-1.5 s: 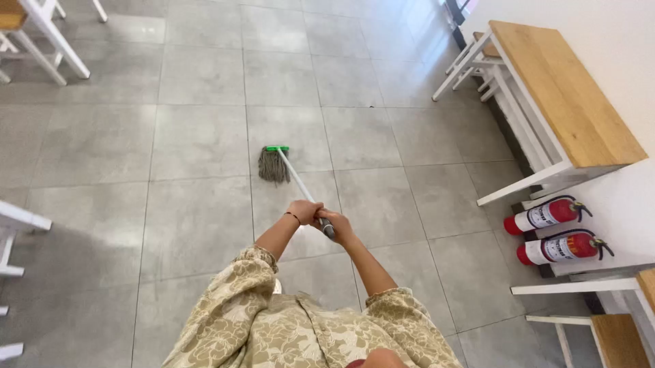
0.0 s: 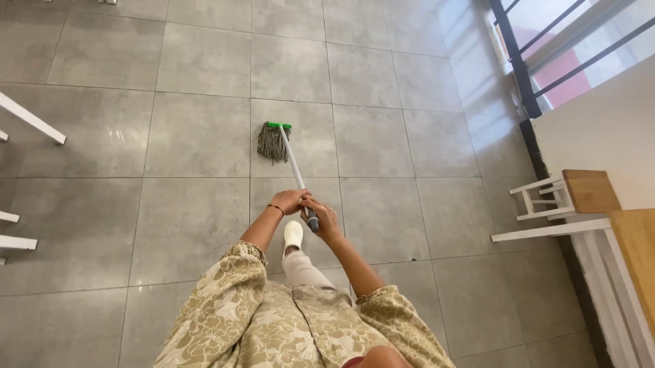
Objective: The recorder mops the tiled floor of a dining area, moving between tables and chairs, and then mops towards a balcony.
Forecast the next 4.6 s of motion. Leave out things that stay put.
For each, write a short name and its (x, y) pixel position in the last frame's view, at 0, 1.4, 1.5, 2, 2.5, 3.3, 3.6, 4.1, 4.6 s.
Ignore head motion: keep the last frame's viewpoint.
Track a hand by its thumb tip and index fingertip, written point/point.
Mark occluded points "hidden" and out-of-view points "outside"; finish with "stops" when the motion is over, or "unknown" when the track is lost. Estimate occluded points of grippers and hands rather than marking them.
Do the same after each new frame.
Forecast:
string mop with green clamp and grey handle: (293, 162) outside outside outside outside outside outside outside outside
left hand: (304, 206)/(309, 198) outside outside outside outside outside outside outside outside
right hand: (302, 212)/(301, 204) outside outside outside outside outside outside outside outside

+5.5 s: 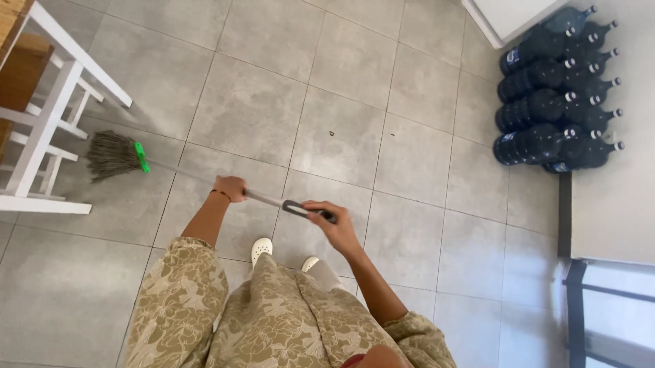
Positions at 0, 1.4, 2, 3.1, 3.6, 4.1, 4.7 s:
string mop with green clamp and grey handle: (202, 178) (408, 186) (253, 127) (503, 196) (412, 140) (487, 150) (548, 140)
left hand: (245, 198)/(240, 195) (427, 210)/(421, 209) (292, 160)/(282, 150) (496, 222)/(491, 223) (405, 171)/(403, 172) (484, 180)/(481, 181) (532, 171)/(529, 171)
right hand: (310, 214)/(305, 205) (535, 220)/(526, 215) (336, 167)/(326, 158) (599, 250)/(591, 241) (484, 193)/(475, 182) (582, 198)/(575, 189) (640, 177)/(632, 169)

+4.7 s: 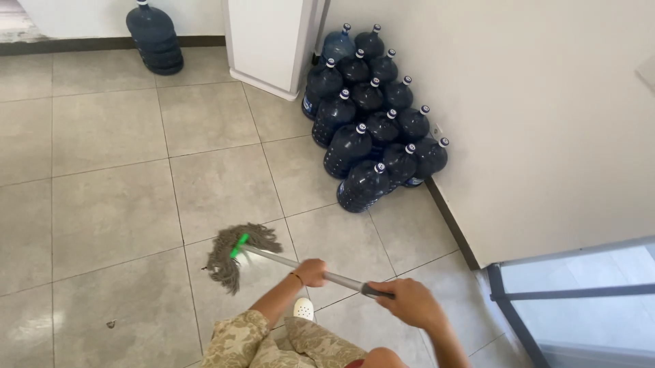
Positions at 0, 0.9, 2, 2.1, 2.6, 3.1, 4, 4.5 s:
string mop with green clamp and grey handle: (289, 263) (348, 274) (369, 249) (381, 254) (310, 184) (370, 236) (365, 206) (468, 257)
left hand: (322, 280)/(320, 280) (396, 298)/(386, 295) (396, 272)/(391, 265) (411, 276)/(404, 271) (352, 224)/(351, 216) (398, 268)/(395, 260) (379, 238)/(383, 231) (480, 282)/(472, 275)
right hand: (378, 300)/(370, 285) (469, 314)/(457, 306) (461, 288)/(448, 278) (474, 294)/(461, 283) (368, 225)/(361, 217) (462, 289)/(453, 279) (437, 260)/(429, 248) (592, 300)/(578, 289)

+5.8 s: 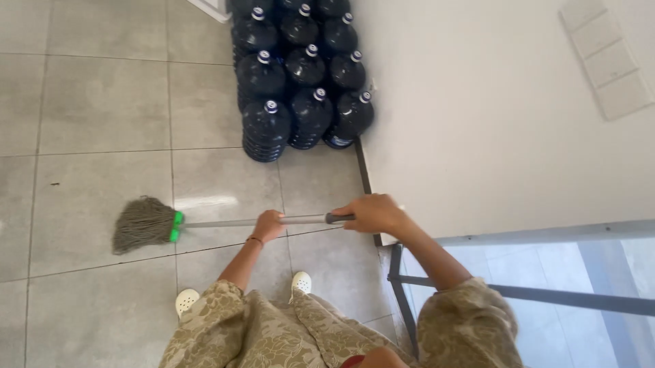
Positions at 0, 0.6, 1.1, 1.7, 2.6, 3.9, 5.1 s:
string mop with green clamp and grey handle: (244, 222) (391, 205) (337, 194) (293, 200) (209, 243) (347, 197) (241, 267)
left hand: (286, 224)/(286, 215) (417, 208)/(410, 211) (338, 200)/(331, 203) (299, 200)/(294, 207) (251, 238)/(249, 232) (358, 205)/(354, 205) (286, 257)/(289, 253)
right hand: (347, 228)/(336, 214) (479, 183)/(482, 189) (380, 180)/(384, 169) (349, 157)/(331, 159) (287, 228)/(296, 232) (434, 194)/(440, 197) (328, 261)/(332, 265)

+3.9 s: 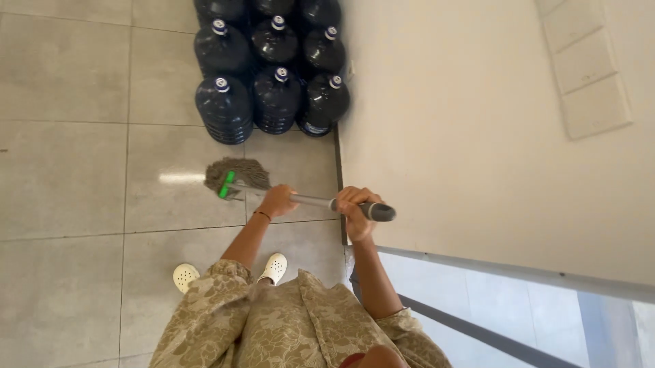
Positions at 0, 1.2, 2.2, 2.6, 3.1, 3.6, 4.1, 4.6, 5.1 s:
string mop with green clamp and grey handle: (266, 193) (104, 265) (91, 344) (5, 359) outside outside outside outside outside
left hand: (297, 201)/(294, 200) (188, 254)/(195, 249) (193, 307)/(195, 302) (127, 331)/(118, 333) outside outside outside outside outside
right hand: (344, 203)/(349, 208) (141, 282)/(141, 288) outside outside outside outside outside outside outside

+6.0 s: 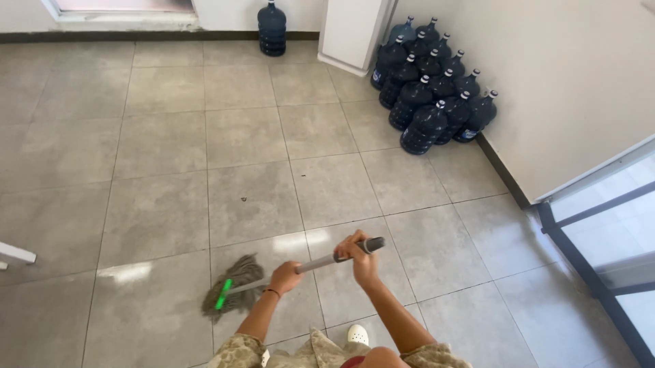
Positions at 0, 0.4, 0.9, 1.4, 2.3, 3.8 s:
string mop with green clamp and grey handle: (266, 281) (97, 344) (210, 330) (211, 339) outside outside
left hand: (305, 271)/(299, 276) (147, 324)/(138, 322) (256, 297)/(253, 302) (268, 319)/(263, 324) outside outside
right hand: (346, 242)/(351, 250) (139, 326)/(146, 326) (250, 301)/(253, 301) (228, 336)/(233, 343) outside outside

